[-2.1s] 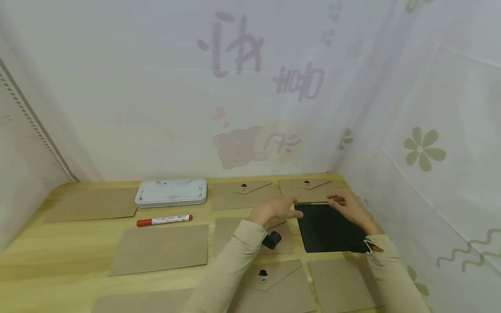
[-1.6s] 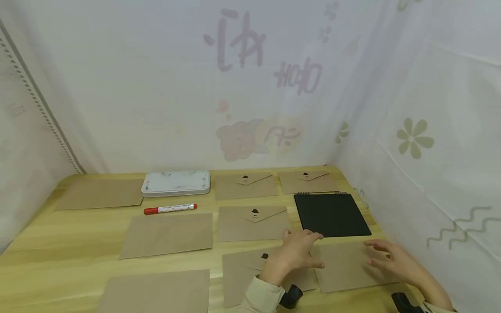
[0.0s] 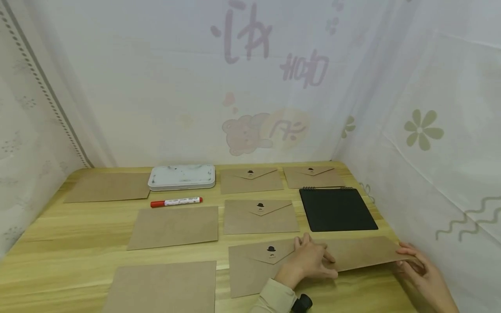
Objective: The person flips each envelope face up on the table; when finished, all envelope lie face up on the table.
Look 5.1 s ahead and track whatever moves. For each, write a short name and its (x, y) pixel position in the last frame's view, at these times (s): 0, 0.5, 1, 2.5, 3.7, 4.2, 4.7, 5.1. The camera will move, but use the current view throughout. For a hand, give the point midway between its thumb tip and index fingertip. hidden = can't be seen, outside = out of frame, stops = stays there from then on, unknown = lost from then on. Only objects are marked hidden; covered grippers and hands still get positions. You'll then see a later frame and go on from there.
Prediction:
brown envelope with hat print: (360, 253) (356, 251) (358, 246) (367, 239) (357, 252) stops
left hand: (334, 273) (329, 264) (325, 258) (334, 240) (328, 257) (327, 256) (333, 244) (275, 253)
right hand: (395, 258) (398, 242) (392, 236) (393, 235) (380, 246) (377, 248) (385, 245) (370, 240)

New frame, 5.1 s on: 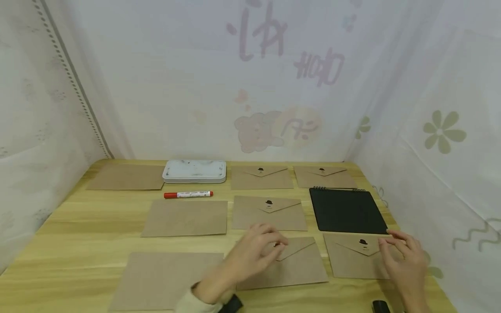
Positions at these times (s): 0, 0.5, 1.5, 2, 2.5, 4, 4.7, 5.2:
brown envelope with hat print: (170, 280) (170, 280) (170, 279) (168, 277) (167, 271) (168, 259) (174, 261) (177, 268)
left hand: (280, 247) (126, 282) (120, 295) (126, 300) (127, 295) (102, 268) (127, 264) (136, 270)
right hand: (379, 242) (289, 249) (201, 301) (196, 273) (201, 260) (204, 243) (204, 251) (206, 259)

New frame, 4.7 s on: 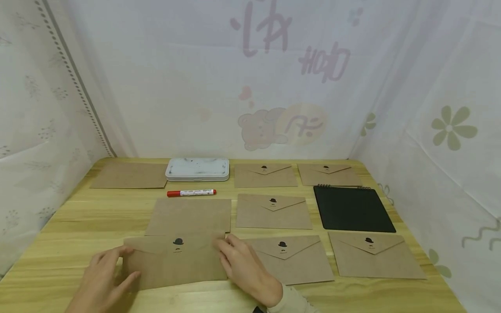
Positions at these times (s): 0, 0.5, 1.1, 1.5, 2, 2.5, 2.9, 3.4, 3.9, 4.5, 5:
brown envelope with hat print: (191, 216) (191, 216) (191, 216) (191, 216) (191, 216) (191, 216) (190, 215) (190, 217) (187, 213) (185, 209) (186, 206)
left hand: (131, 264) (140, 270) (147, 271) (146, 270) (135, 244) (143, 228) (146, 229) (146, 227) (148, 228) (145, 219) (143, 215)
right hand: (209, 250) (210, 258) (213, 260) (212, 260) (221, 241) (214, 229) (218, 226) (217, 224) (215, 203) (210, 196) (207, 196)

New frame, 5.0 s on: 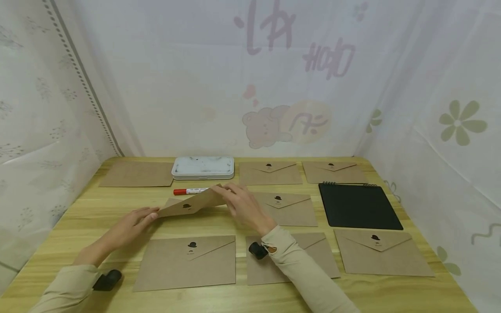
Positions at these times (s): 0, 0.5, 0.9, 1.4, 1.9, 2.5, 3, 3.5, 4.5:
brown envelope with hat print: (192, 203) (194, 198) (192, 197) (193, 205) (196, 210) (198, 215) stops
left hand: (150, 213) (147, 203) (143, 199) (145, 197) (159, 210) (163, 218) (162, 216) (123, 199) (105, 184)
right hand: (212, 194) (218, 189) (217, 189) (220, 192) (218, 203) (219, 213) (219, 208) (219, 200) (158, 186)

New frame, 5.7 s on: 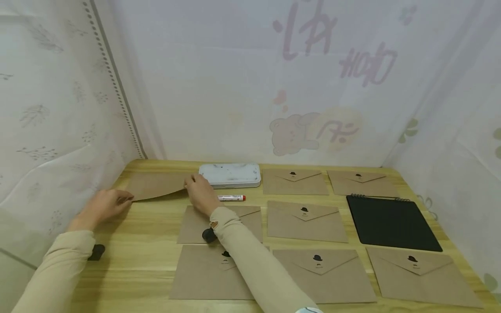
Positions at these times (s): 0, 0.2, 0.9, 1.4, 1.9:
left hand: (124, 200) (118, 200) (107, 185) (102, 176) unknown
right hand: (179, 186) (174, 180) (172, 178) (175, 181) unknown

